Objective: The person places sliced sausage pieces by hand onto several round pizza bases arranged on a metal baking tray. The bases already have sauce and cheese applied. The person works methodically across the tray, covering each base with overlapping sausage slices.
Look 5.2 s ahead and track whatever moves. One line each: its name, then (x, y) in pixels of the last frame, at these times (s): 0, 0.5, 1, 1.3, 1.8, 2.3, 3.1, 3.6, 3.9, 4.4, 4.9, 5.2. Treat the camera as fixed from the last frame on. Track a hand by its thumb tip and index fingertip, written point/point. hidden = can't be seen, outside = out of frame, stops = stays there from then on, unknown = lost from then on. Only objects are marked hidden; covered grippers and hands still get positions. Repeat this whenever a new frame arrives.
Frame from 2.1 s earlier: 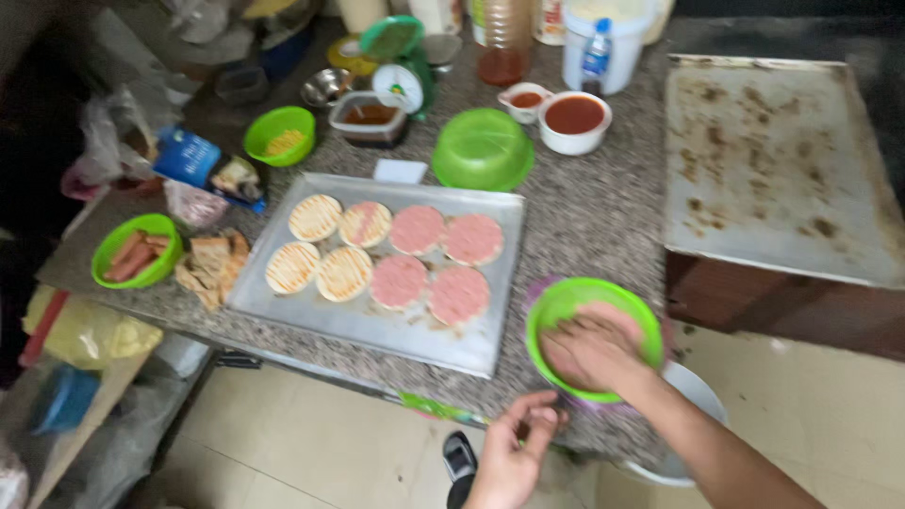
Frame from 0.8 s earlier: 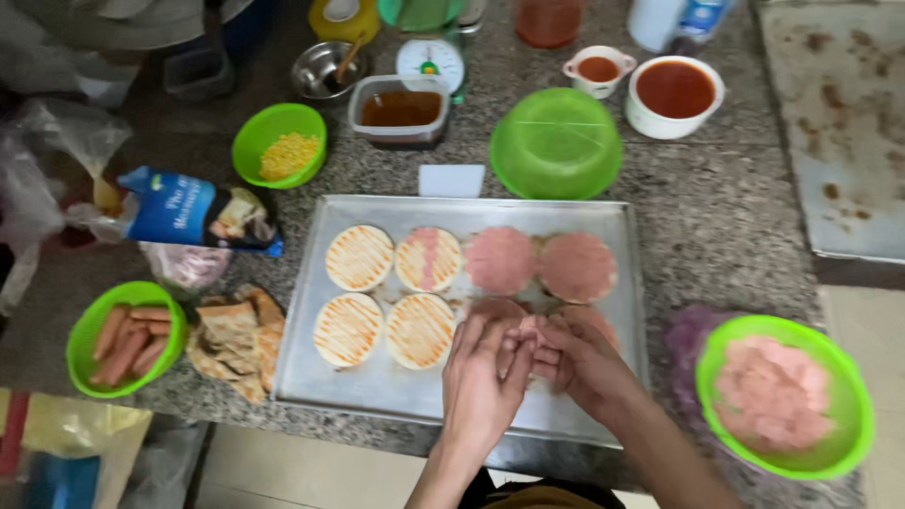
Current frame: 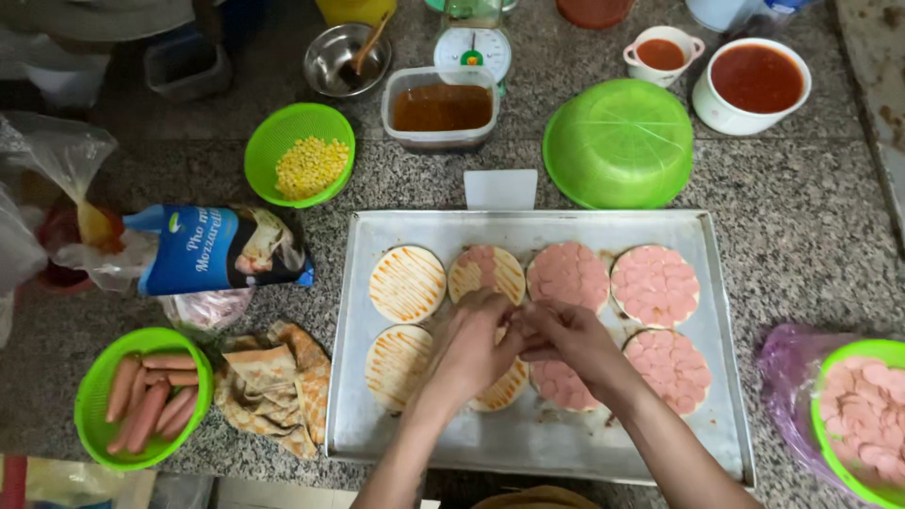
handful of pink sausage slices: (520, 327) (503, 294) (515, 285) (523, 282) (511, 297) (496, 302) (511, 310) (502, 310) (506, 321) (514, 313) stops
left hand: (522, 325)/(512, 322) (496, 300)/(491, 290) (445, 276)/(444, 277) (461, 274)/(453, 278) (455, 269)/(445, 275) (485, 303)/(482, 298) (459, 282)/(449, 293) (478, 291)/(469, 295) (492, 312)/(489, 313) (460, 311)/(458, 312) (466, 301)/(460, 304) (462, 300)/(457, 306)
right hand: (518, 306)/(515, 309) (501, 273)/(501, 289) (523, 272)/(516, 272) (524, 277)/(518, 280) (515, 288)/(514, 299) (495, 294)/(496, 302) (508, 307)/(510, 315) (509, 295)/(501, 304) (509, 304)/(506, 319) (505, 303)/(507, 310) (517, 314)/(523, 324) (512, 315)/(518, 317)

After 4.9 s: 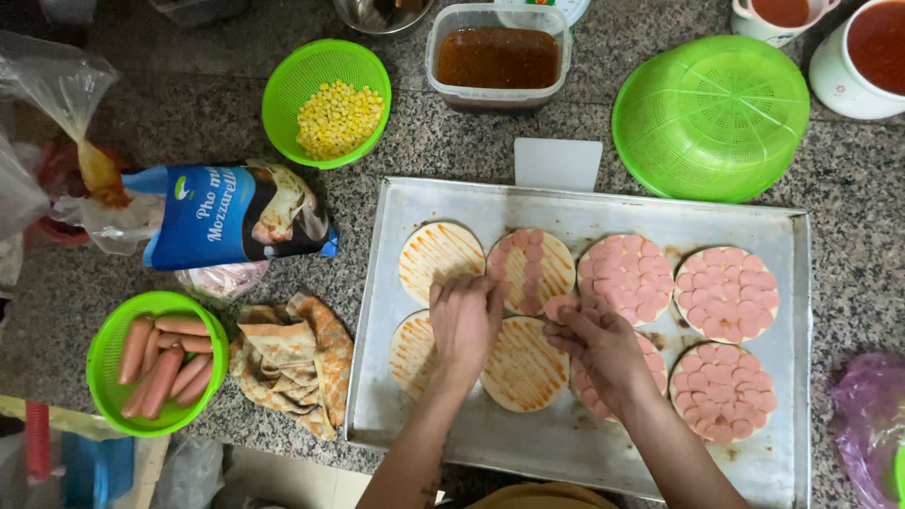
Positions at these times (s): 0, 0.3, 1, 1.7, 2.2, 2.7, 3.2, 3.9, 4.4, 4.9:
left hand: (503, 287)/(496, 289) (500, 286)/(493, 292) (540, 322)/(540, 312) (488, 299)/(487, 300) (513, 302)/(505, 305) (545, 314)/(541, 307) (511, 256)/(511, 255) (537, 264)/(531, 267) (537, 277)/(526, 285) (516, 270)/(512, 268)
right hand: (561, 308)/(565, 318) (556, 310)/(561, 311) (547, 310)/(544, 315) (571, 303)/(564, 315) (569, 310)/(567, 319) (551, 308)/(547, 310) (576, 290)/(570, 306) (562, 297)/(561, 302) (551, 309)/(547, 294) (558, 306)/(552, 301)

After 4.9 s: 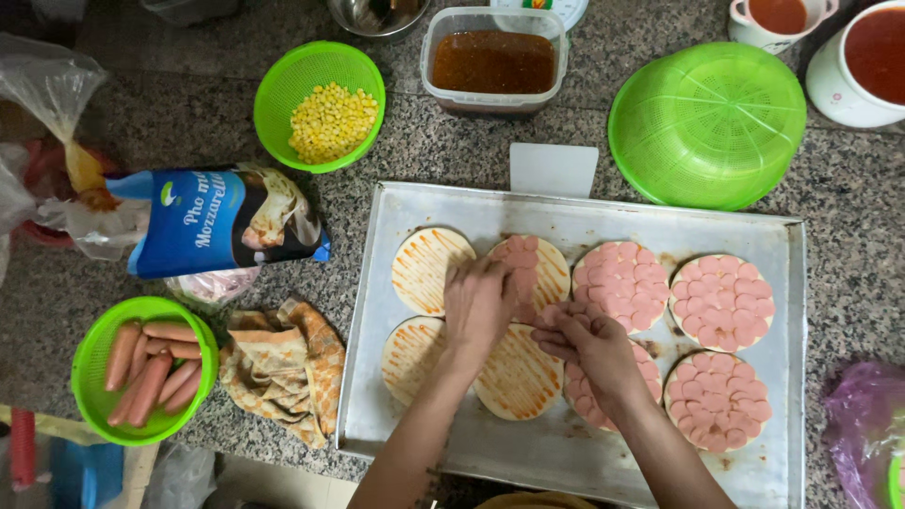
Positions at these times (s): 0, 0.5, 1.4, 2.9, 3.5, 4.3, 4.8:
left hand: (513, 278)/(509, 276) (511, 276)/(503, 274) (506, 288)/(515, 297) (507, 265)/(505, 267) (491, 266)/(487, 264) (501, 289)/(499, 289) (495, 281)/(486, 283)
right hand: (555, 314)/(550, 310) (556, 312)/(550, 304) (566, 334)/(545, 312) (554, 308)/(551, 306) (551, 303)/(547, 305) (554, 306)/(549, 309) (551, 313)/(548, 311)

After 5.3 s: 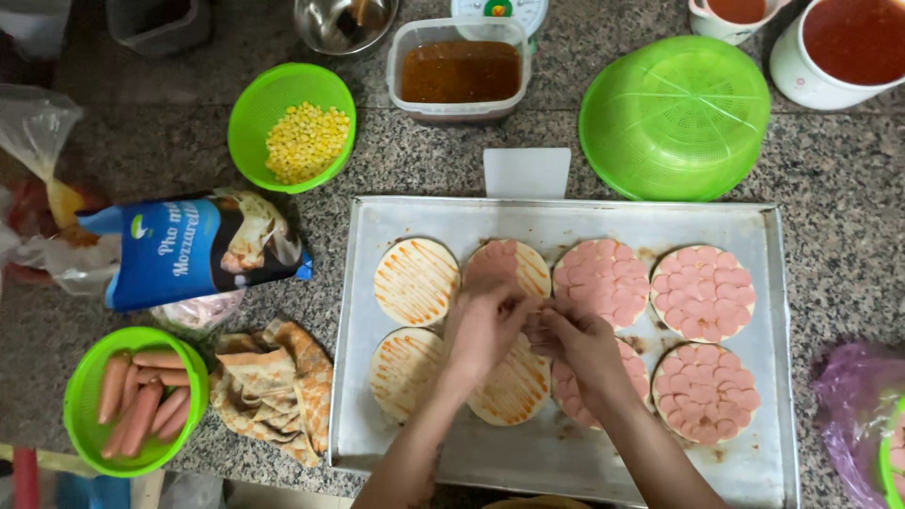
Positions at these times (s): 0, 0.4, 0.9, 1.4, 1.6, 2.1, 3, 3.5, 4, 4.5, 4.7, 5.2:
handful of pink sausage slices: hidden hidden hidden hidden hidden hidden (899, 415) outside outside (718, 408) (635, 384) (616, 326)
left hand: (538, 299)/(530, 296) (529, 254)/(518, 258) (524, 249)/(511, 252) (526, 333)/(512, 329) (552, 365)/(543, 365) (693, 469)/(674, 455) (786, 493)/(756, 487) (792, 497)/(771, 488) (777, 501)/(757, 496) (775, 443)/(773, 426) (648, 401)/(648, 390) (536, 293)/(528, 301)
right hand: (537, 311)/(535, 308) (562, 306)/(554, 306) (564, 309)/(552, 311) (674, 342)/(654, 336) (856, 385)/(831, 373) (852, 462)/(895, 389) (891, 443)/(897, 393) (882, 436)/(877, 400) outside (730, 392)/(699, 378) (638, 375)/(620, 351) (613, 319)/(603, 300)

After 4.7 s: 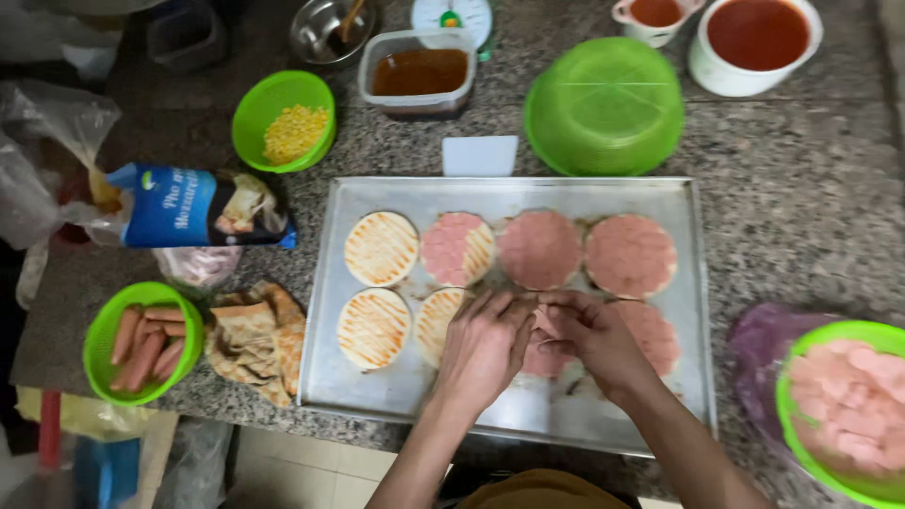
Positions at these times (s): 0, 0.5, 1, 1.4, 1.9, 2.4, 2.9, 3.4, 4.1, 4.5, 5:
handful of pink sausage slices: (546, 322) (535, 276) (532, 271) (534, 271) (527, 277) (524, 281) (534, 271) (528, 271) (521, 277) (521, 289) (527, 290)
left hand: (535, 319)/(537, 311) (464, 245)/(459, 253) (483, 231)/(478, 235) (478, 230)/(473, 236) (513, 261)/(511, 257) (502, 274)/(500, 275) (487, 248)/(483, 250) (482, 243)/(476, 245) (481, 231)/(478, 238) (477, 262)/(477, 267) (479, 256)/(472, 259)
right hand: (547, 313)/(536, 296) (529, 267)/(528, 256) (527, 270)/(529, 264) (533, 267)/(531, 267) (521, 259)/(515, 266) (513, 266)/(513, 274) (533, 249)/(533, 264) (522, 253)/(523, 260) (519, 261)/(515, 265) (511, 276)/(507, 275) (519, 281)/(517, 272)

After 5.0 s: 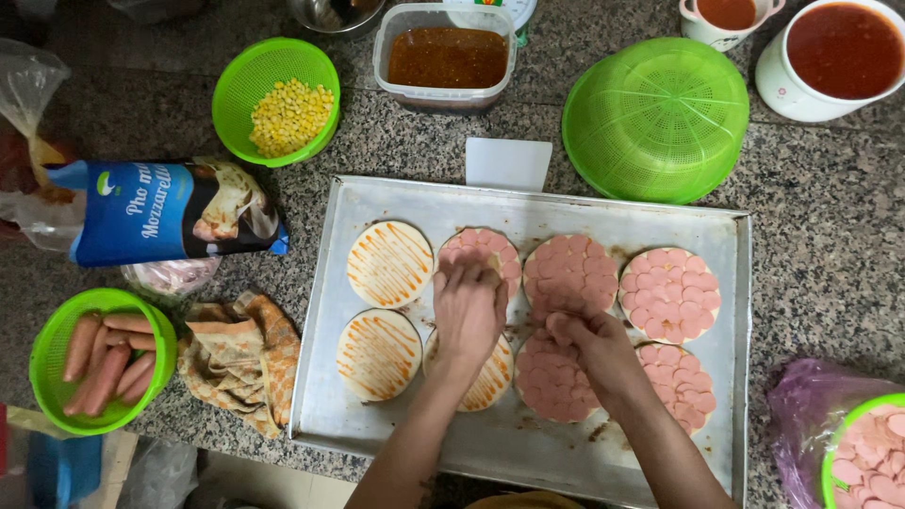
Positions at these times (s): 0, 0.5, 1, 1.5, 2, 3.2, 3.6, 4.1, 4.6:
handful of pink sausage slices: (560, 328) (557, 325) (554, 328) (550, 327) (540, 327) (548, 330) (542, 328) (553, 323) (551, 319)
left hand: (506, 284)/(497, 287) (551, 314)/(546, 305) (538, 317)/(541, 309) (537, 327)/(535, 323) (522, 321)/(518, 318) (515, 307)/(514, 307) (530, 320)/(530, 314) (488, 262)/(487, 257) (493, 255)/(485, 259)
right hand: (552, 319)/(547, 304) (552, 307)/(546, 302) (555, 309)/(546, 309) (550, 306)/(545, 313) (541, 307)/(532, 318) (551, 309)/(545, 313) (546, 310)/(537, 315) (549, 307)/(542, 308) (547, 305)/(542, 303)

